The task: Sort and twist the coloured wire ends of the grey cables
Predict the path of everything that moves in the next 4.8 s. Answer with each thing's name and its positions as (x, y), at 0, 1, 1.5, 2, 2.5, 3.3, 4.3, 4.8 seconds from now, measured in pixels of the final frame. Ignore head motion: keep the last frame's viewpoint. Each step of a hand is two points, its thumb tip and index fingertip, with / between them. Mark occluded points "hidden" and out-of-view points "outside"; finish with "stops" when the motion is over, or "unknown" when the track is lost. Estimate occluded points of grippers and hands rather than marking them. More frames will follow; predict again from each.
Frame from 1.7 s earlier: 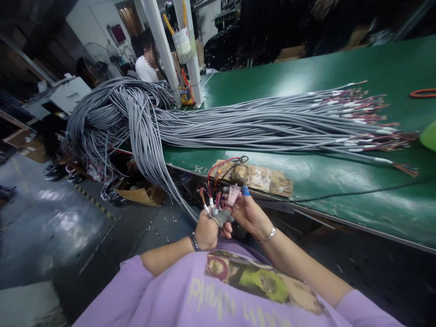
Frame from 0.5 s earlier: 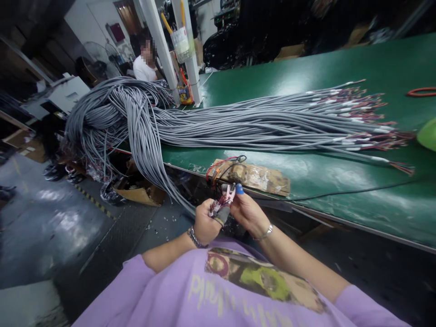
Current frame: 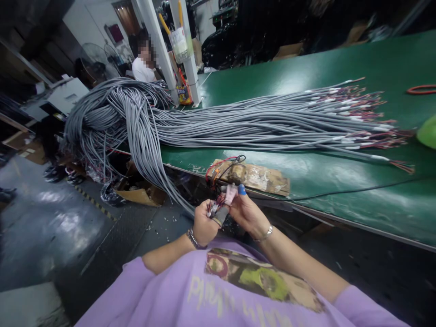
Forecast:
bunch of grey cables with coloured wire ends: (217, 205) (215, 202) (216, 205) (216, 203) (216, 205) (208, 213) (224, 224) (206, 230)
left hand: (232, 208)/(219, 216) (230, 203)/(217, 208) (230, 206)/(218, 212) (230, 205)/(218, 210) (228, 207)/(218, 213) (222, 212)/(214, 217) (240, 232)/(237, 234) (223, 232)/(229, 233)
right hand: (236, 184)/(225, 189) (233, 184)/(225, 188) (231, 185)/(225, 189) (232, 185)/(224, 188) (231, 185)/(225, 189) (238, 191)/(233, 200) (233, 230)/(232, 222) (236, 232)/(239, 234)

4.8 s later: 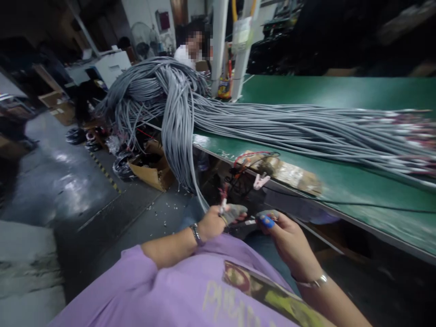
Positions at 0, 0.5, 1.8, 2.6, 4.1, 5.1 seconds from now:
bunch of grey cables with coloured wire ends: (224, 207) (238, 209) (229, 194) stops
left hand: (245, 210)/(245, 216) (255, 222)/(241, 223) (249, 203)/(235, 207) (248, 202)/(236, 212) (254, 208)/(236, 214) (253, 207)/(236, 213)
right hand: (257, 213)/(257, 219) (243, 207)/(247, 213) (244, 195)/(245, 201) (246, 196)/(247, 206) (243, 196)/(243, 203) (258, 190)/(253, 200)

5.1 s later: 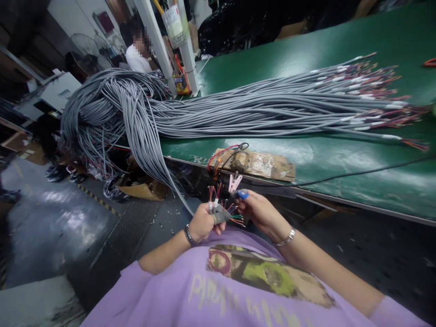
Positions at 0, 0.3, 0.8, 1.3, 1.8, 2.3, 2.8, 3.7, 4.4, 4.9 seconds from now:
bunch of grey cables with coloured wire ends: (215, 204) (214, 197) (216, 188) (216, 189) (217, 196) (218, 194) (217, 198) (217, 199) stops
left hand: (236, 212)/(225, 219) (235, 206)/(226, 212) (231, 202)/(228, 202) (234, 204)/(227, 206) (240, 203)/(231, 208) (240, 202)/(230, 208) (239, 205)/(230, 212) (236, 199)/(230, 206) (237, 206)/(227, 211) (235, 205)/(227, 211)
right hand: (238, 191)/(238, 198) (241, 178)/(232, 188) (236, 173)/(231, 183) (241, 173)/(229, 183) (235, 176)/(230, 185) (232, 176)/(229, 179) (238, 172)/(229, 181) (234, 172)/(228, 181) (231, 203)/(233, 205) (229, 200)/(233, 204)

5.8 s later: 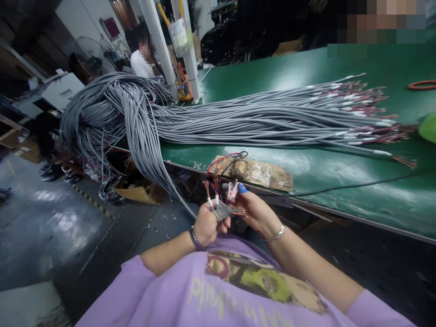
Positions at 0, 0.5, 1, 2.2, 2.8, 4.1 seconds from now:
bunch of grey cables with coloured wire ends: (214, 203) (214, 204) (214, 206) (211, 207) (216, 212) (212, 210)
left hand: (234, 205)/(226, 212) (234, 206)/(225, 212) (233, 206)/(226, 213) (227, 207)/(221, 213) (234, 218)/(225, 225) (229, 212)/(221, 218)
right hand: (236, 185)/(230, 194) (238, 181)/(229, 191) (235, 182)/(228, 191) (231, 210)/(230, 212) (227, 214)/(227, 213) (225, 209)/(230, 214)

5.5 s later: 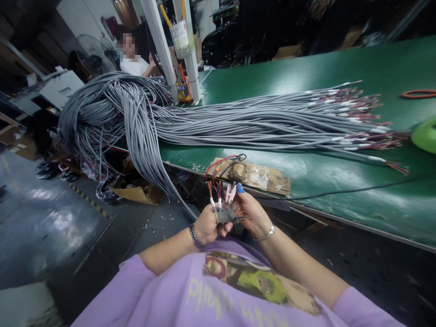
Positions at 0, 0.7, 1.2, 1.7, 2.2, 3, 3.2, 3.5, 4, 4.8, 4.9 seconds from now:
bunch of grey cables with coloured wire ends: (216, 203) (212, 208) (214, 206) (211, 208) (209, 206) (211, 206) (210, 207) (207, 211) stops
left hand: (236, 211)/(231, 217) (231, 216)/(225, 218) (232, 209)/(228, 214) (229, 213)/(224, 216) (227, 207)/(220, 213) (229, 206)/(222, 213) (228, 207)/(221, 213) (224, 210)/(218, 215) (229, 208)/(219, 214) (226, 209)/(217, 216) (225, 211)/(217, 217)
right hand: (234, 182)/(225, 193) (233, 187)/(226, 190) (232, 182)/(225, 190) (237, 184)/(226, 189) (233, 187)/(225, 192) (236, 182)/(227, 191) (238, 183)/(228, 190) (238, 186)/(229, 191) (231, 185)/(225, 190) (241, 192)/(225, 198) (237, 203)/(225, 204)

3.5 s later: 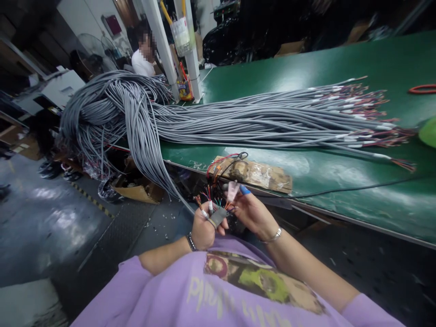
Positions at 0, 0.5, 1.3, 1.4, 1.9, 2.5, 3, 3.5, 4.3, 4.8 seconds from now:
bunch of grey cables with coloured wire ends: (208, 209) (213, 208) (212, 209) (212, 210) (220, 217) (209, 210) (209, 210) (203, 206) (210, 204) (216, 203)
left hand: (225, 208)/(219, 213) (230, 206)/(221, 212) (227, 208)/(218, 214) (226, 209)/(218, 215) (237, 223)/(227, 222) (226, 208)/(218, 215) (227, 208)/(219, 215) (221, 202)/(214, 210) (231, 207)/(222, 215) (237, 211)/(225, 218)
right hand: (239, 184)/(230, 189) (232, 183)/(227, 188) (243, 190)/(227, 196) (238, 201)/(226, 202) (225, 215)/(224, 216) (245, 199)/(236, 204) (228, 209)/(231, 215) (228, 207)/(233, 214) (235, 186)/(232, 196) (238, 182)/(225, 191)

